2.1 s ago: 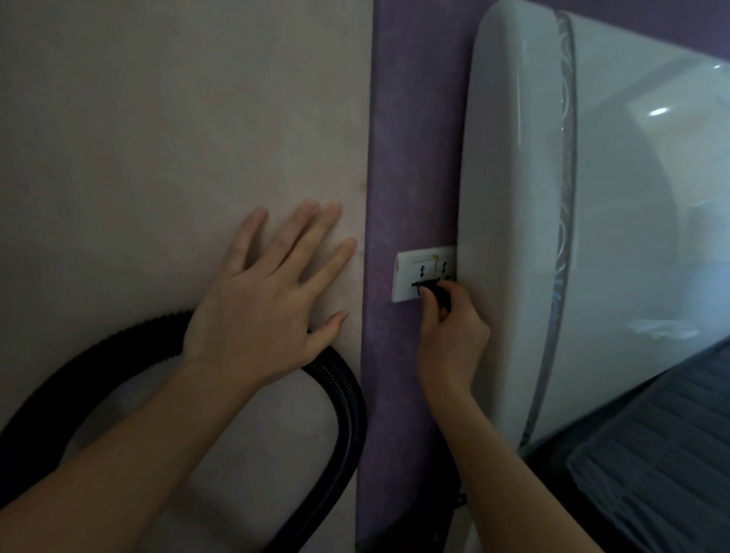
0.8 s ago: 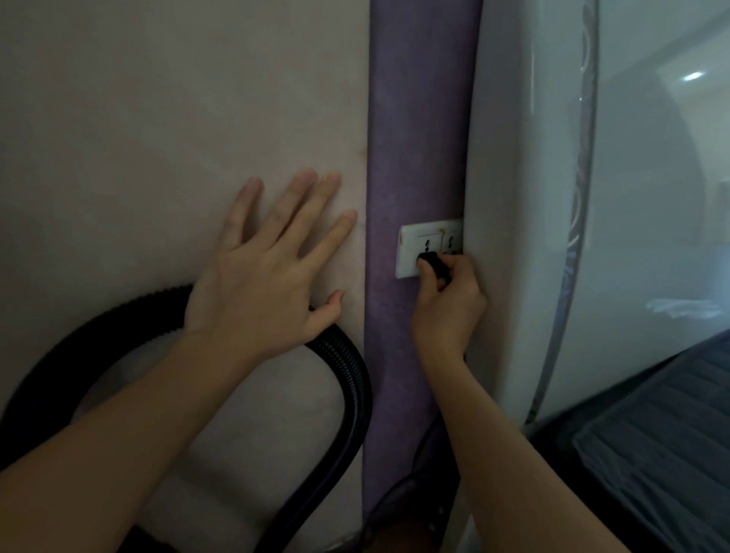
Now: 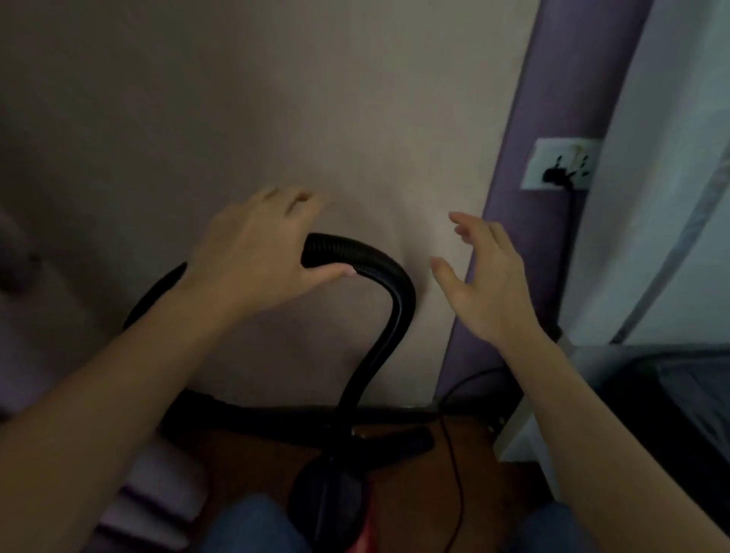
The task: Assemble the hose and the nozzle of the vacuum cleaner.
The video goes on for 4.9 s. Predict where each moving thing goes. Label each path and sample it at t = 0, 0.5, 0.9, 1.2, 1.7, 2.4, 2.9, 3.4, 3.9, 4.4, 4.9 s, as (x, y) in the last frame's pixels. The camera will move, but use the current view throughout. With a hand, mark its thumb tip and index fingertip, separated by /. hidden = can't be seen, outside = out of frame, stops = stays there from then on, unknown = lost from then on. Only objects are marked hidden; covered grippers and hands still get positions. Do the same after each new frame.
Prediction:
black vacuum hose with wand and nozzle: (336, 250) (298, 267) (263, 272) (248, 244) (346, 210) (364, 218) (340, 200) (182, 165) outside hidden hidden
left hand: (353, 264)/(323, 199) (281, 292)/(255, 267) (201, 351)/(192, 309) (253, 288)/(229, 263) (349, 254)/(328, 213) (369, 344)/(366, 310) (362, 307)/(367, 287) (268, 295)/(250, 278) outside unknown
right hand: (435, 264)/(452, 222) (352, 305)/(349, 271) (370, 293)/(372, 275) (354, 329)/(389, 280) (273, 396)/(278, 349) (340, 284)/(345, 249) (336, 243)/(329, 211) (183, 224)/(178, 190) outside unknown

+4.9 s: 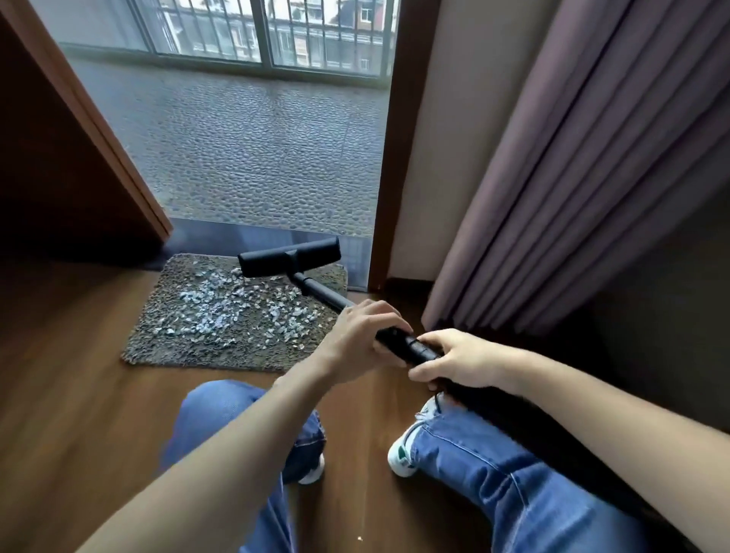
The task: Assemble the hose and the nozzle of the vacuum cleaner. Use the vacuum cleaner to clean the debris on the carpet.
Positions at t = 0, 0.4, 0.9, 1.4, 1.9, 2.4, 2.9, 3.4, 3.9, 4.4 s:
black vacuum hose with wand and nozzle: (399, 342) (334, 379) (312, 388) (323, 400) (338, 397) (345, 399) (351, 404) (352, 405) (337, 409) (315, 416)
left hand: (409, 363)/(409, 330) (348, 382)/(344, 385) (328, 408)/(322, 405) (343, 413)/(335, 415) (357, 409)/(350, 405) (360, 413)/(354, 406) (366, 416)/(358, 407) (366, 417)/(358, 407) (351, 426)/(347, 424) (333, 433)/(330, 434)
right hand: (413, 377)/(419, 367) (341, 439)/(341, 422) (301, 457)/(306, 432) (324, 474)/(327, 437) (336, 447)/(336, 437) (431, 408)/(435, 409) (487, 436)/(511, 396) (476, 422)/(505, 392) (351, 441)/(361, 434) (315, 490)/(317, 460)

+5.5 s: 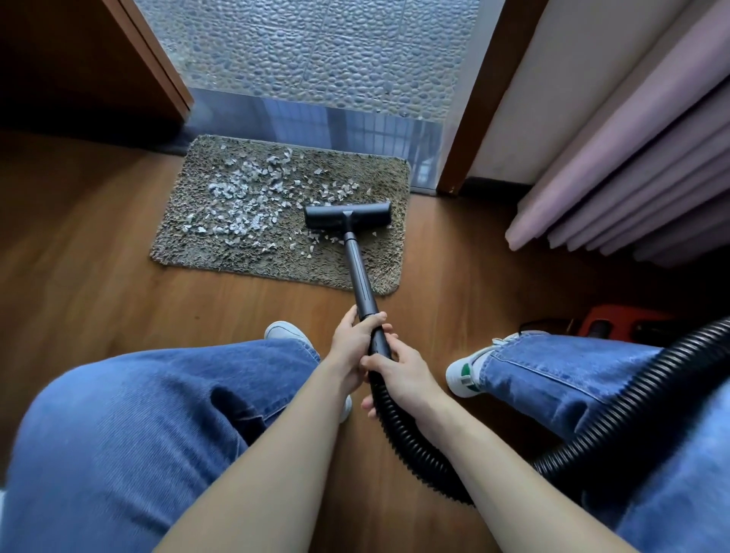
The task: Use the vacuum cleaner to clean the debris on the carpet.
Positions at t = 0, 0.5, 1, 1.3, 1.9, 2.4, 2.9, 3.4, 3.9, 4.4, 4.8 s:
black vacuum hose with wand and nozzle: (366, 303) (384, 358) (415, 340) (415, 307) (403, 330) (373, 368) (368, 363) (363, 390) (358, 383) (359, 373) (370, 359)
left hand: (386, 319)/(381, 316) (405, 375)/(401, 375) (433, 357)/(426, 352) (431, 324)/(424, 322) (421, 349)/(408, 345) (396, 385)/(386, 381) (395, 370)/(382, 370) (390, 389)/(350, 372) (386, 382)/(343, 364) (388, 372)/(344, 352) (392, 364)/(364, 349)
right hand: (364, 362)/(366, 345) (388, 434)/(389, 411) (404, 405)/(417, 368) (401, 364)/(408, 337) (400, 400)/(402, 371) (378, 450)/(380, 411) (379, 440)/(375, 422) (387, 490)/(376, 459) (374, 472)/(368, 444) (376, 464)/(377, 415) (376, 437)/(379, 396)

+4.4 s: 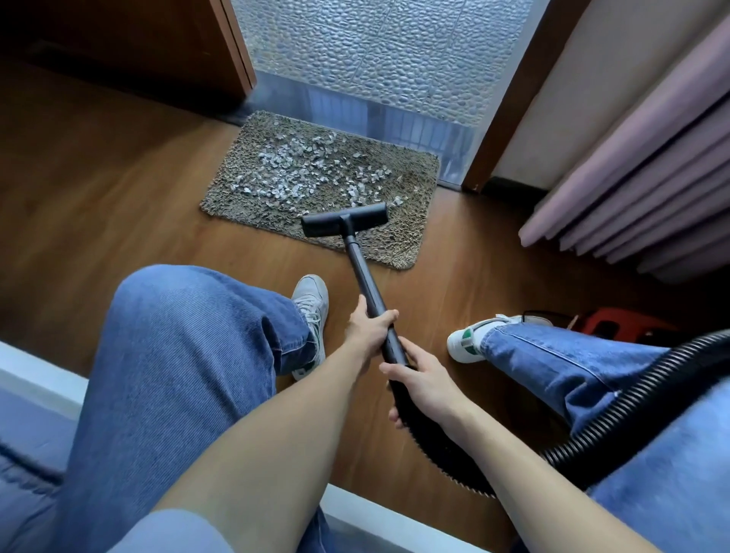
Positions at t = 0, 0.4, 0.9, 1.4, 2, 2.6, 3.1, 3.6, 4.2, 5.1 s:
black vacuum hose with wand and nozzle: (374, 303) (384, 297) (374, 247) (371, 263) (357, 251) (361, 199) (358, 188) (295, 220) (277, 212) (288, 209)
left hand: (398, 311)/(361, 295) (401, 308)/(378, 298) (389, 262)/(384, 258) (385, 285)/(377, 273) (371, 269)/(364, 260) (377, 221)/(372, 215) (375, 212)/(370, 211) (321, 233)/(315, 239) (296, 235)/(292, 233) (312, 220)/(296, 216)
right hand: (379, 363)/(385, 333) (382, 348)/(388, 323) (368, 286)/(368, 274) (368, 306)/(379, 282) (352, 295)/(348, 280) (360, 238)/(358, 234) (371, 231)/(368, 209) (306, 263)/(306, 265) (276, 259)/(277, 249) (295, 259)/(303, 255)

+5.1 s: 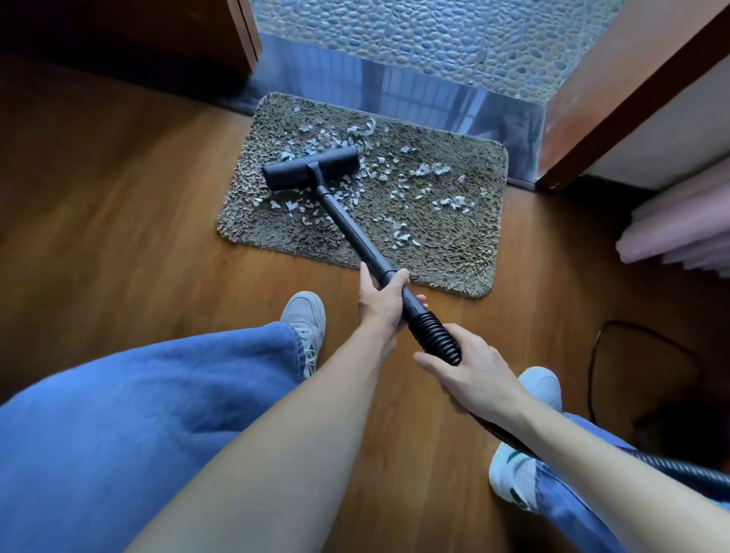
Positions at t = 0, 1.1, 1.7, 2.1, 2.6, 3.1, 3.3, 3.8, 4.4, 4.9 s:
black vacuum hose with wand and nozzle: (380, 268) (346, 301) (345, 284) (347, 313) (366, 282) (384, 258) (379, 270) (358, 340) (366, 299) (364, 321)
left hand: (407, 275)/(373, 262) (372, 323)/(345, 302) (368, 297)/(354, 285) (370, 329)/(365, 318) (381, 298)/(381, 294) (396, 275)/(395, 272) (391, 292)/(390, 289) unknown
right hand: (416, 357)/(426, 349) (351, 407)/(369, 406) (348, 384)/(366, 391) (345, 469)/(367, 415) (353, 389)/(388, 349) (369, 356)/(400, 316) (364, 383)/(393, 334) (345, 483)/(358, 424) (354, 413)/(379, 351) (365, 456)/(386, 380)

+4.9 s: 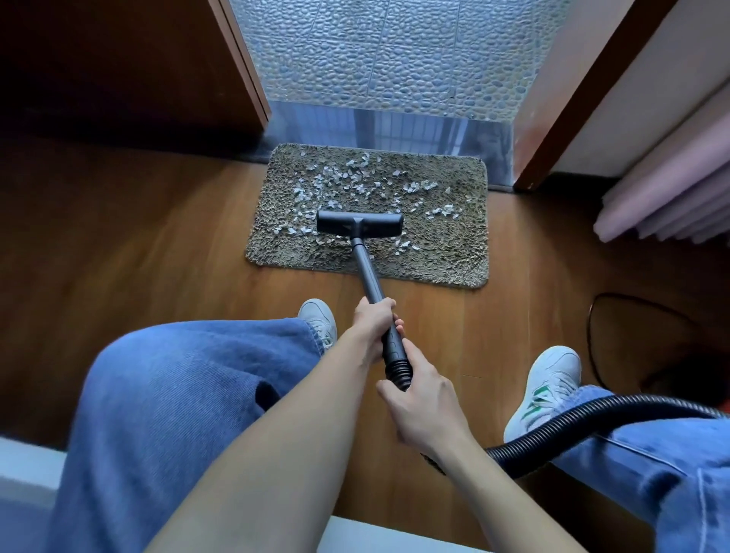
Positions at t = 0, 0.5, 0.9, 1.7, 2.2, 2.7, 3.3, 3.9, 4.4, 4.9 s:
black vacuum hose with wand and nozzle: (373, 291) (384, 331) (381, 322) (428, 298) (434, 280) (386, 313) (346, 276) (339, 230) (348, 202) (335, 244)
left hand: (393, 311)/(390, 309) (404, 350)/(398, 347) (399, 339)/(395, 339) (440, 318)/(435, 316) (444, 302)/(440, 300) (402, 331)/(397, 331) (368, 293)/(364, 294) (358, 244)/(354, 244) (364, 218)/(358, 218) (353, 266)/(350, 263)
right hand: (382, 379)/(394, 328) (390, 429)/(396, 383) (389, 416)/(388, 374) (423, 379)/(430, 349) (427, 356)/(436, 330) (387, 403)/(392, 368) (352, 352)/(358, 313) (344, 284)/(352, 263) (347, 247)/(357, 236) (339, 302)/(345, 289)

